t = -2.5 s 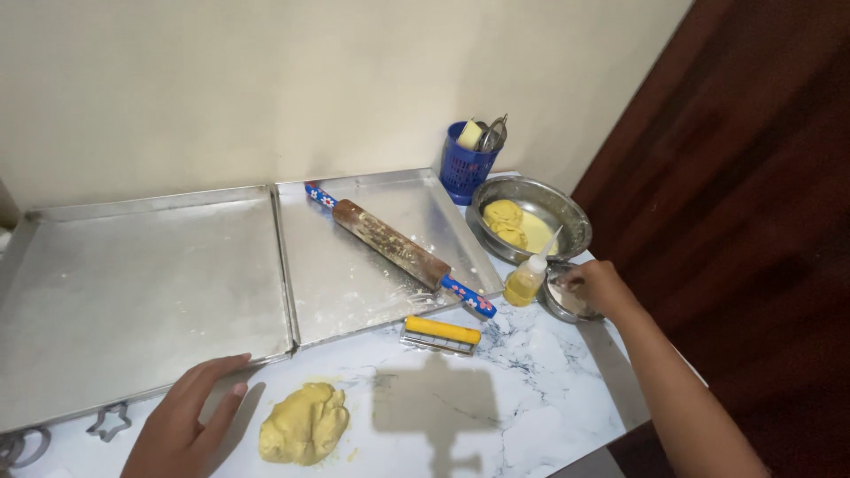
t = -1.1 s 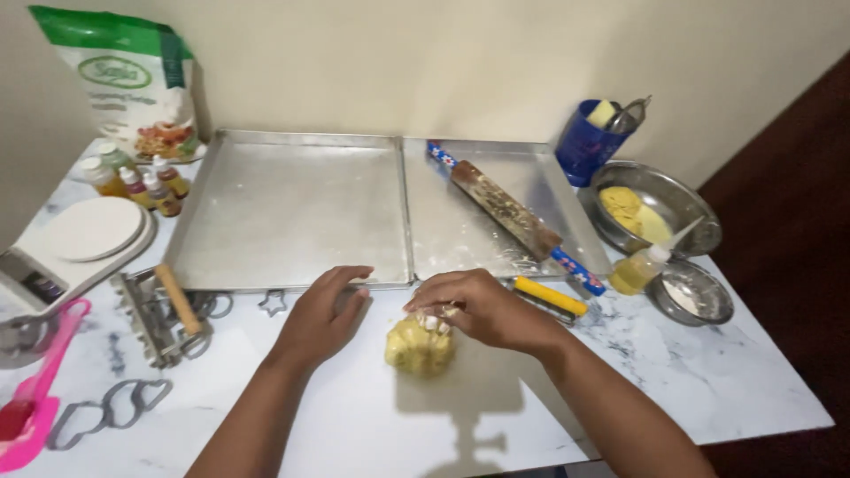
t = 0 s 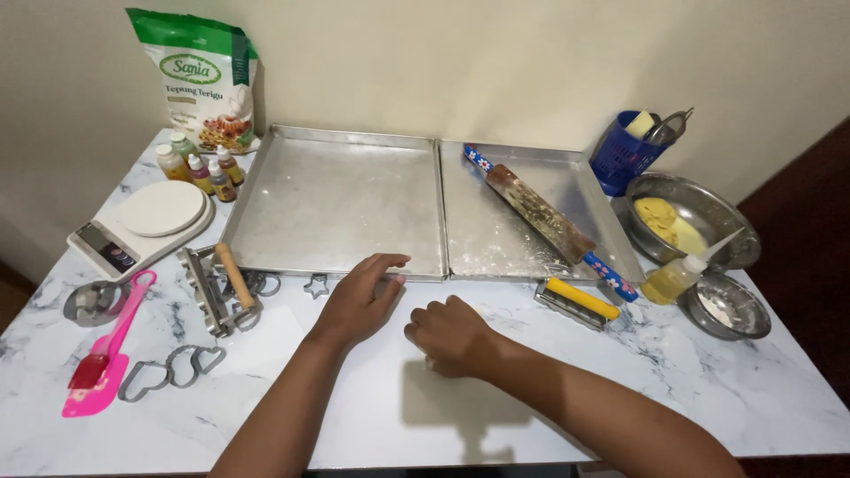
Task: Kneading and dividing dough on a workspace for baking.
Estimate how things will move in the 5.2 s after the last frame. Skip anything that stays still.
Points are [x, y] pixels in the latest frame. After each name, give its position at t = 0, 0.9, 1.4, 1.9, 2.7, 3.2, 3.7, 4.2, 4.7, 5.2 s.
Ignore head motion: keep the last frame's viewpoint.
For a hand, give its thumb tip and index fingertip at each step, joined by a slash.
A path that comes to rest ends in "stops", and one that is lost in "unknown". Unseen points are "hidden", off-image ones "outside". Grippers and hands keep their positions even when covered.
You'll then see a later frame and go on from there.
yellow dough lump: hidden [515, 339] [458, 354] [449, 326] [446, 309] [428, 328] [424, 330] [418, 334] [416, 338] [442, 330]
left hand: [402, 279]/[405, 260] [403, 280]/[406, 261] [404, 275]/[405, 256] [397, 271]/[399, 252] [396, 270]/[399, 251] [386, 268]/[388, 248] [382, 264]/[385, 243] [379, 258]/[381, 237] [371, 256]/[372, 234] [370, 256]/[372, 236]
right hand: [434, 360]/[426, 343] [533, 361]/[510, 305] [476, 375]/[458, 337] [457, 339]/[456, 311] [455, 320]/[448, 293] [459, 328]/[428, 311] [443, 330]/[393, 306] [424, 319]/[412, 310] [421, 333]/[407, 320] [411, 359]/[399, 342]

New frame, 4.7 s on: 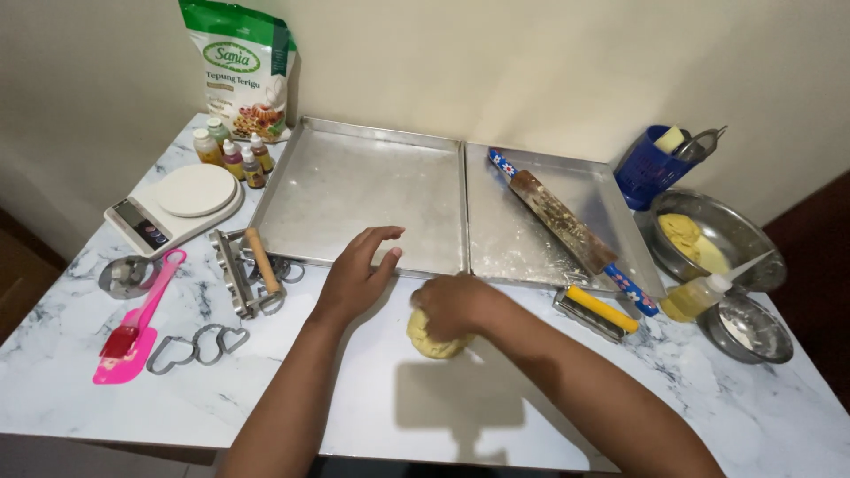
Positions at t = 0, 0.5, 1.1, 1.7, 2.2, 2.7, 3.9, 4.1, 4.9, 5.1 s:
yellow dough lump: [434, 335] [461, 328] [496, 321] [486, 330] [487, 334] [479, 336] [486, 340] [471, 348] [534, 334] [555, 344]
right hand: [441, 330]/[427, 317] [430, 355]/[419, 337] [516, 334]/[491, 303] [515, 352]/[495, 323] [502, 354]/[476, 309] [490, 350]/[482, 318] [478, 340]/[466, 300] [465, 372]/[453, 331] [542, 350]/[520, 318] [574, 359]/[554, 330]

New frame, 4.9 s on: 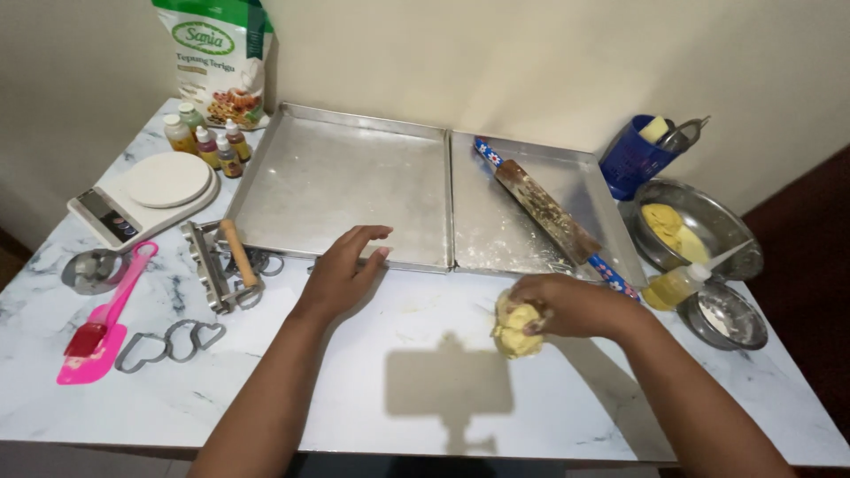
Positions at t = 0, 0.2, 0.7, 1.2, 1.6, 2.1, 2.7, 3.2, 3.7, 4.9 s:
yellow dough lump: [518, 325] [539, 334] [532, 351] [490, 348] [464, 337] [469, 339] [455, 337] [440, 330] [441, 325] [446, 326]
right hand: [527, 340]/[504, 310] [557, 349]/[538, 321] [552, 370]/[553, 356] [515, 359]/[523, 347] [484, 338]/[484, 330] [494, 337]/[477, 305] [469, 336]/[425, 315] [451, 314]/[423, 301] [464, 316]/[422, 293] [468, 318]/[410, 296]

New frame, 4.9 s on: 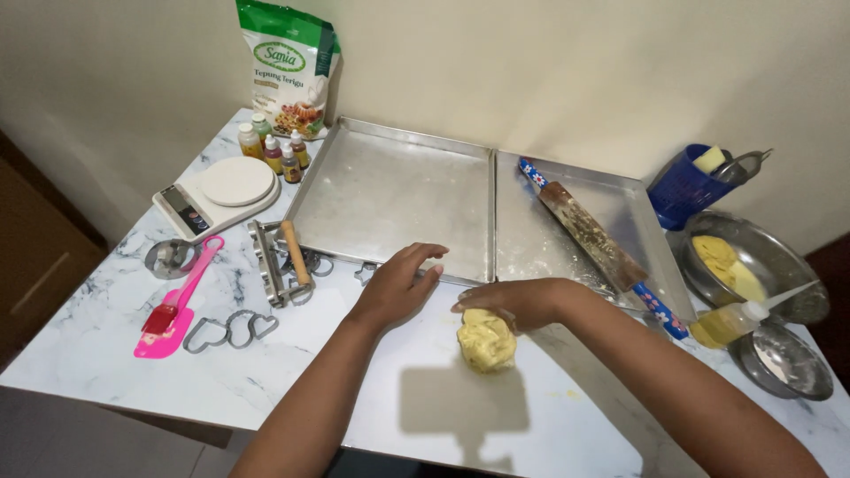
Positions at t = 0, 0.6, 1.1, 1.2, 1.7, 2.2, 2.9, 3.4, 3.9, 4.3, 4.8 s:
yellow dough lump: [486, 340] [487, 341] [492, 355] [492, 359] [478, 370] [468, 355] [465, 354] [457, 359] [457, 358] [470, 353] [510, 322]
left hand: [440, 268]/[442, 252] [439, 268]/[442, 251] [440, 267]/[443, 251] [441, 267]/[443, 250] [441, 268]/[443, 250] [441, 267]/[443, 249] [439, 267]/[442, 248] [439, 267]/[442, 249] [359, 283]/[366, 263] [303, 334]/[330, 283] [303, 339]/[338, 278]
right hand: [509, 334]/[453, 308] [514, 353]/[483, 326] [529, 377]/[503, 333] [523, 382]/[498, 340] [511, 376]/[487, 355] [492, 346]/[482, 332] [497, 375]/[467, 335] [471, 379]/[445, 340] [475, 366]/[463, 344] [479, 355]/[474, 337] [518, 316]/[515, 315]

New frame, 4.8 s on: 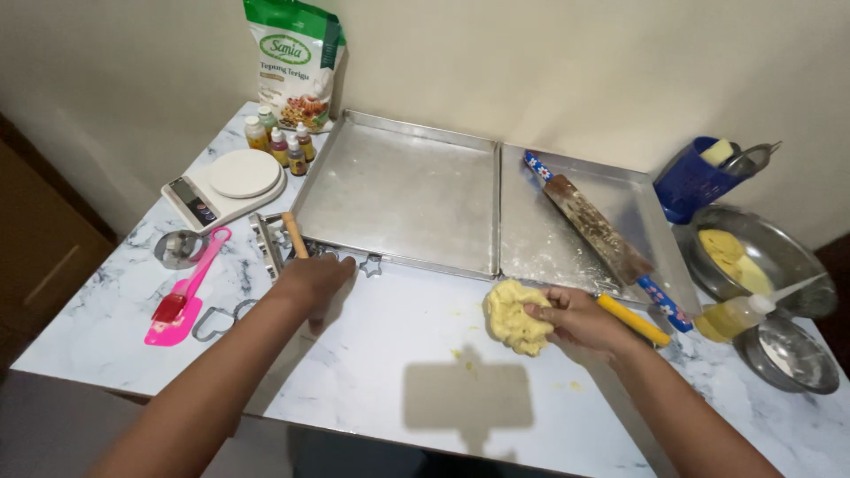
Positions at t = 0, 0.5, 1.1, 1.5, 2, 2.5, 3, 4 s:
yellow dough lump: [518, 316] [498, 327] [504, 325] [506, 327] [516, 334] [529, 345] [523, 337] [535, 344]
white plastic dough scraper: [329, 313] [343, 306] [366, 279] [456, 311] hidden hidden hidden hidden
left hand: [312, 331]/[346, 271] [330, 305]/[347, 278] [368, 262]/[364, 256] [463, 281]/[455, 269] [529, 275]/[519, 269] [526, 309]/[528, 289] [522, 332]/[529, 299] [520, 329]/[523, 310]
right hand: [527, 310]/[523, 309] [518, 333]/[512, 304] [515, 351]/[517, 305] [529, 344]/[518, 312] [510, 343]/[519, 320] [529, 356]/[522, 329] [531, 355]/[523, 327] [533, 352]/[528, 329]

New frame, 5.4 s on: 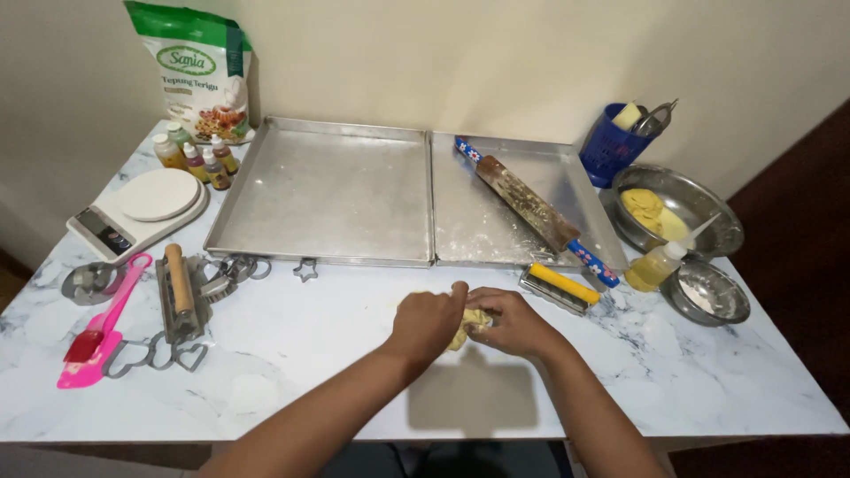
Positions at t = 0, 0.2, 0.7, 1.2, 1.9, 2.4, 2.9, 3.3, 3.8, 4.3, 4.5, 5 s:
yellow dough lump: [467, 325] [468, 325] [465, 321] [466, 323] [467, 326] [468, 323] [469, 325] [460, 325] [452, 332] [437, 327] stops
white plastic dough scraper: hidden hidden hidden hidden hidden hidden hidden hidden hidden [403, 253] [394, 261] [386, 260]
left hand: [449, 314]/[452, 294] [459, 301]/[456, 287] [460, 287]/[456, 274] [443, 321]/[445, 296] [464, 292]/[457, 282] [446, 318]/[450, 294] [458, 302]/[456, 282] [442, 319]/[440, 307] [467, 276]/[465, 269] [390, 225]/[400, 209] [378, 235]/[387, 215] [365, 233]/[377, 214]
right hand: [471, 332]/[461, 311] [469, 333]/[461, 312] [467, 328]/[464, 308] [470, 335]/[460, 311] [469, 336]/[461, 316] [467, 332]/[458, 315] [468, 335]/[459, 319] [466, 335]/[459, 315] [468, 337]/[460, 317] [465, 313]/[463, 298] [457, 303]/[464, 291] [432, 345]/[467, 305]

